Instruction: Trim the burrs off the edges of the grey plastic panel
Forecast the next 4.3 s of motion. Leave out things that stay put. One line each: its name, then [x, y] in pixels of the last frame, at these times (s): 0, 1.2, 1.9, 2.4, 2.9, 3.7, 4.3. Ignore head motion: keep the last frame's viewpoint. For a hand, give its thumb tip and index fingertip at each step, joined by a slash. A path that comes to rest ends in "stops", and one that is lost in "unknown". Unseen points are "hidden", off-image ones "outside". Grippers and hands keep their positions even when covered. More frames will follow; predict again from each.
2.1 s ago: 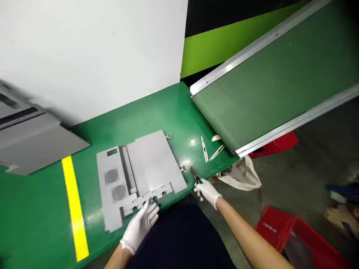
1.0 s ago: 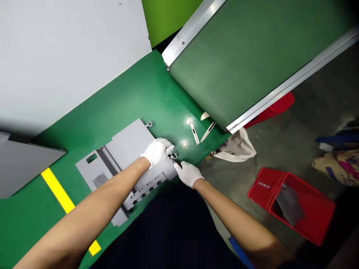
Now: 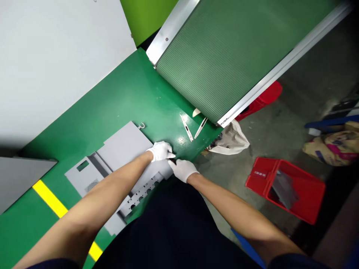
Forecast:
black-handled cutting pliers: hidden [146, 136] [145, 135] [145, 135] [144, 134] [136, 136] [129, 138]

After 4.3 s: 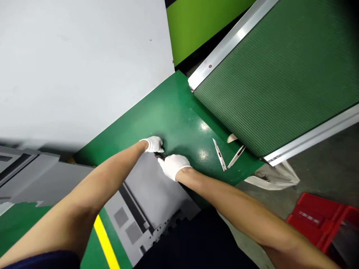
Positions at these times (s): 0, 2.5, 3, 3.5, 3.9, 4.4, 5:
grey plastic panel: [149, 197] outside outside outside outside outside outside
black-handled cutting pliers: [160, 156] [187, 160] stops
slim metal utility knife: [219, 155] [214, 165] hidden outside outside outside outside
left hand: [166, 154]/[158, 149] [10, 186]/[38, 191] outside/[28, 231] outside/[23, 235] outside/[22, 234] outside/[18, 238] outside/[18, 235]
right hand: [158, 159]/[167, 166] [206, 159]/[207, 159] outside outside outside outside outside

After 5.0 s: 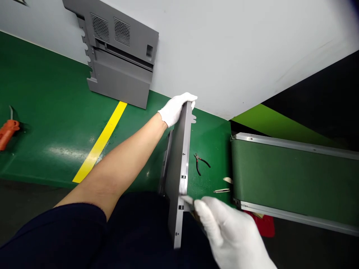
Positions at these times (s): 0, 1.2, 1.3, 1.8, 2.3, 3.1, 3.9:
slim metal utility knife: [189, 201] [191, 109] [191, 109] [193, 113] [196, 114] [214, 109] [210, 110]
left hand: [197, 96]/[191, 105] [197, 90]/[192, 105] [199, 91]/[193, 106] [201, 92]/[196, 107] [205, 94]/[199, 107] [203, 92]/[199, 108] [202, 92]/[199, 109]
right hand: [199, 206]/[206, 221] [192, 104]/[201, 120] [193, 105]/[202, 120] [196, 111]/[206, 124] [199, 113]/[209, 126] [220, 110]/[216, 128] [214, 115]/[209, 127]

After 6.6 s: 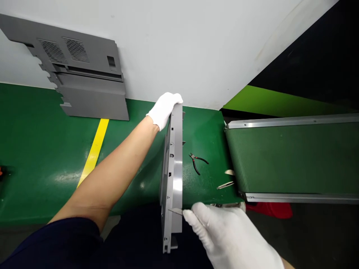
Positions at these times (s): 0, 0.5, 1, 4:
grey plastic panel: [173, 176] [173, 176] [173, 178] [169, 165]
slim metal utility knife: [181, 212] [176, 213] [175, 213] [178, 112]
left hand: [184, 100]/[176, 101] [184, 101]/[176, 101] [184, 101]/[176, 101] [175, 88]/[173, 103]
right hand: [188, 215]/[205, 232] [183, 220]/[198, 233] [181, 220]/[200, 231] [181, 111]/[196, 124]

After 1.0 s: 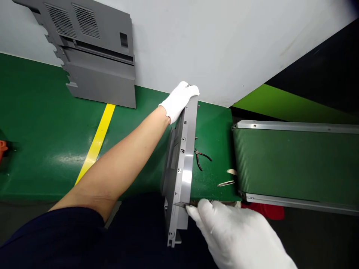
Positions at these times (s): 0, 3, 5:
grey plastic panel: [181, 170] [179, 158] [178, 158]
slim metal utility knife: [184, 205] [195, 103] [219, 100]
left hand: [202, 92]/[192, 91] [194, 75]/[190, 92] [201, 91]/[197, 93]
right hand: [191, 213]/[208, 226] [200, 101]/[212, 118] [224, 98]/[219, 122]

